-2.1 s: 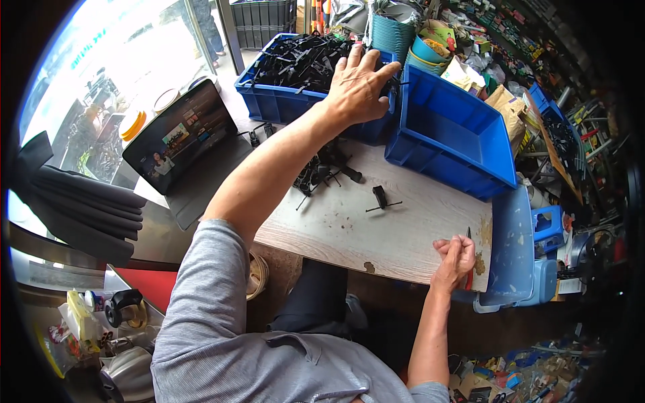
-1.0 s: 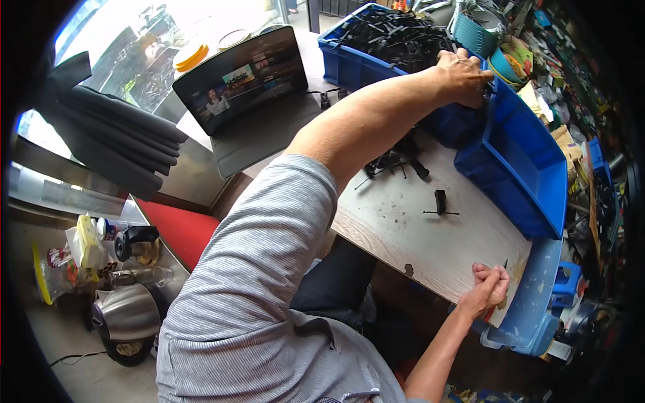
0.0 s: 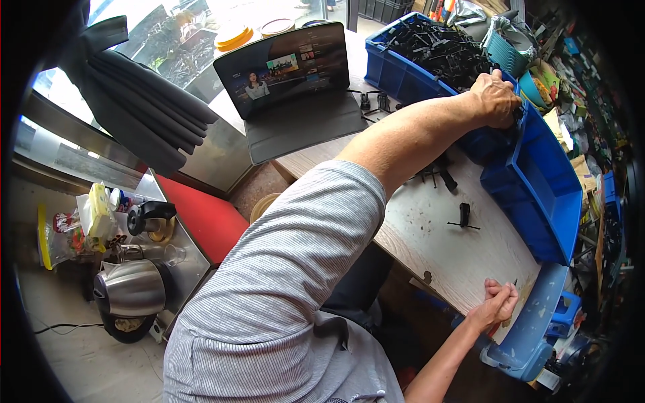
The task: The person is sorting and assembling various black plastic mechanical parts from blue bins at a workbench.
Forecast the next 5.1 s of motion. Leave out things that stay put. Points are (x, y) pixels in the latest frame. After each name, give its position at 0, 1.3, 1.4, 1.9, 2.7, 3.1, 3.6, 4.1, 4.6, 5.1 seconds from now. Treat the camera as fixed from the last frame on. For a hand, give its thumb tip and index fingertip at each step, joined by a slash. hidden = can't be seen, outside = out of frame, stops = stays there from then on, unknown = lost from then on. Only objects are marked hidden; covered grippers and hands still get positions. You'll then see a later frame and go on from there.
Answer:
handful of black plastic parts: (512, 111) (515, 113) (517, 114) (515, 114) (511, 115) (466, 141) (460, 184) hidden hidden hidden
black plastic part with thin rod: (465, 215) (465, 215) (465, 215) (465, 215) (465, 215) (465, 215) (465, 215) (465, 215) (468, 201) (467, 198)
left hand: (506, 119)/(512, 110) (506, 116)/(507, 108) (506, 117)/(508, 109) (506, 115)/(509, 110) (524, 107)/(528, 94) (473, 155)/(487, 141) (457, 186)/(469, 166) (456, 260)/(477, 238) (462, 222)/(472, 208) (524, 189)/(529, 163)

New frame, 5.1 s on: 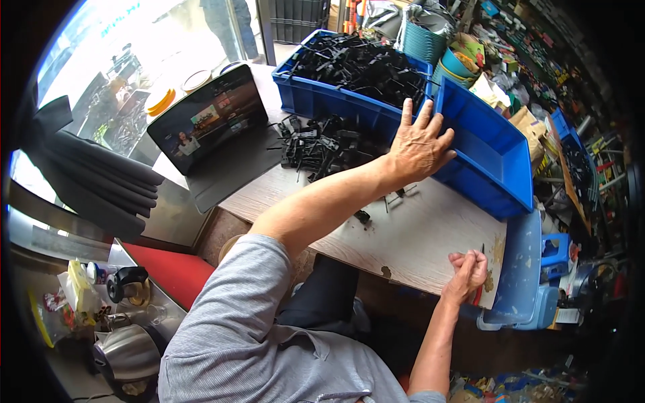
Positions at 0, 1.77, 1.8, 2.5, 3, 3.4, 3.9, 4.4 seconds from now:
left hand: (453, 156)/(451, 131) (370, 214)/(377, 196) (370, 214)/(376, 196) (379, 213)/(375, 195) (379, 201)/(371, 189) (374, 195)/(368, 182) (369, 196)/(367, 180) (360, 80)/(340, 40)
right hand: (471, 252)/(469, 251) (476, 253)/(473, 253) (476, 253)/(473, 253) (477, 253)/(473, 255) (475, 247)/(471, 249) (472, 245)/(470, 247) (477, 231)/(472, 234) (457, 179)/(454, 182)

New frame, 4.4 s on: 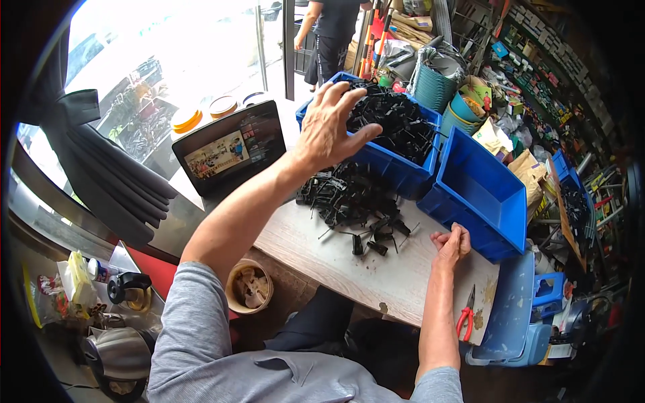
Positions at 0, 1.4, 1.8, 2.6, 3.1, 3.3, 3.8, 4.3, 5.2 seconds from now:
handful of black plastic parts: hidden (389, 102) (392, 104) (390, 104) (392, 103) (393, 102) (393, 105) (393, 101) (372, 102)
left hand: (378, 131)/(364, 91) (396, 114)/(394, 91) (398, 121)/(393, 91) (395, 115)/(393, 95) (392, 113)/(392, 94) (394, 112)/(392, 93) (398, 117)/(392, 95) (393, 106)/(391, 88) (375, 110)/(370, 85)

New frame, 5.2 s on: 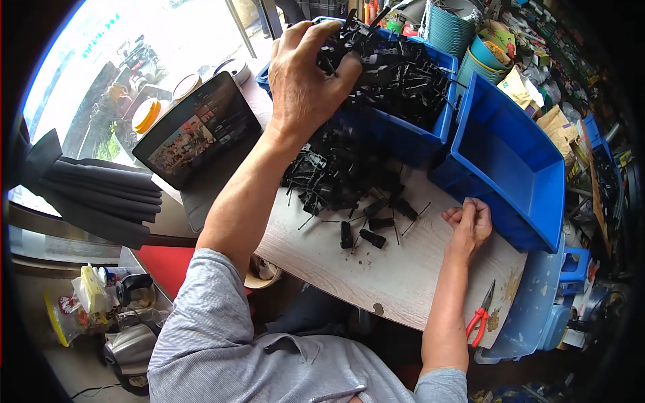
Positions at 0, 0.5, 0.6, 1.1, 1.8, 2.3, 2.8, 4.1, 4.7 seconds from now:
handful of black plastic parts: (345, 48) (322, 126) (322, 142) (343, 166) hidden hidden hidden hidden hidden
handful of black plastic parts: hidden hidden hidden hidden hidden (330, 54) (339, 49) (349, 52) (347, 45)
left hand: (352, 59)/(338, 25) (326, 139)/(310, 111) (327, 150)/(312, 120) (366, 193)/(353, 141) (324, 95)/(297, 54) (348, 67)/(320, 32) (356, 63)/(341, 47) (356, 50)/(349, 48) (356, 41)/(338, 42)

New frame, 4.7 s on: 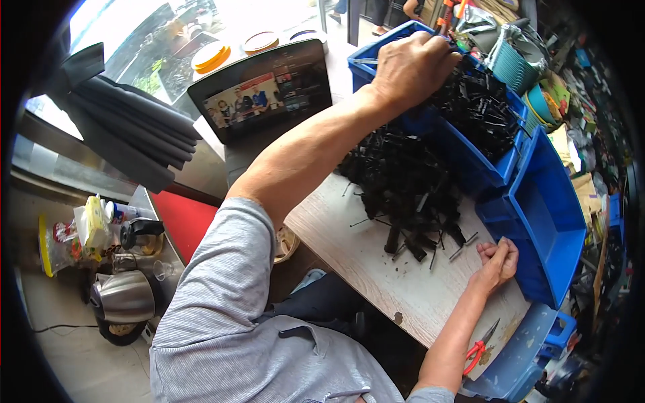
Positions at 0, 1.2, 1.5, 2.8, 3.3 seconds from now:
handful of black plastic parts: hidden (498, 82) (498, 82) (505, 64) (460, 119)
left hand: (458, 63)/(441, 56) (494, 99)/(485, 50) (499, 108)/(498, 64) (493, 71)/(492, 48) (439, 126)/(453, 89)

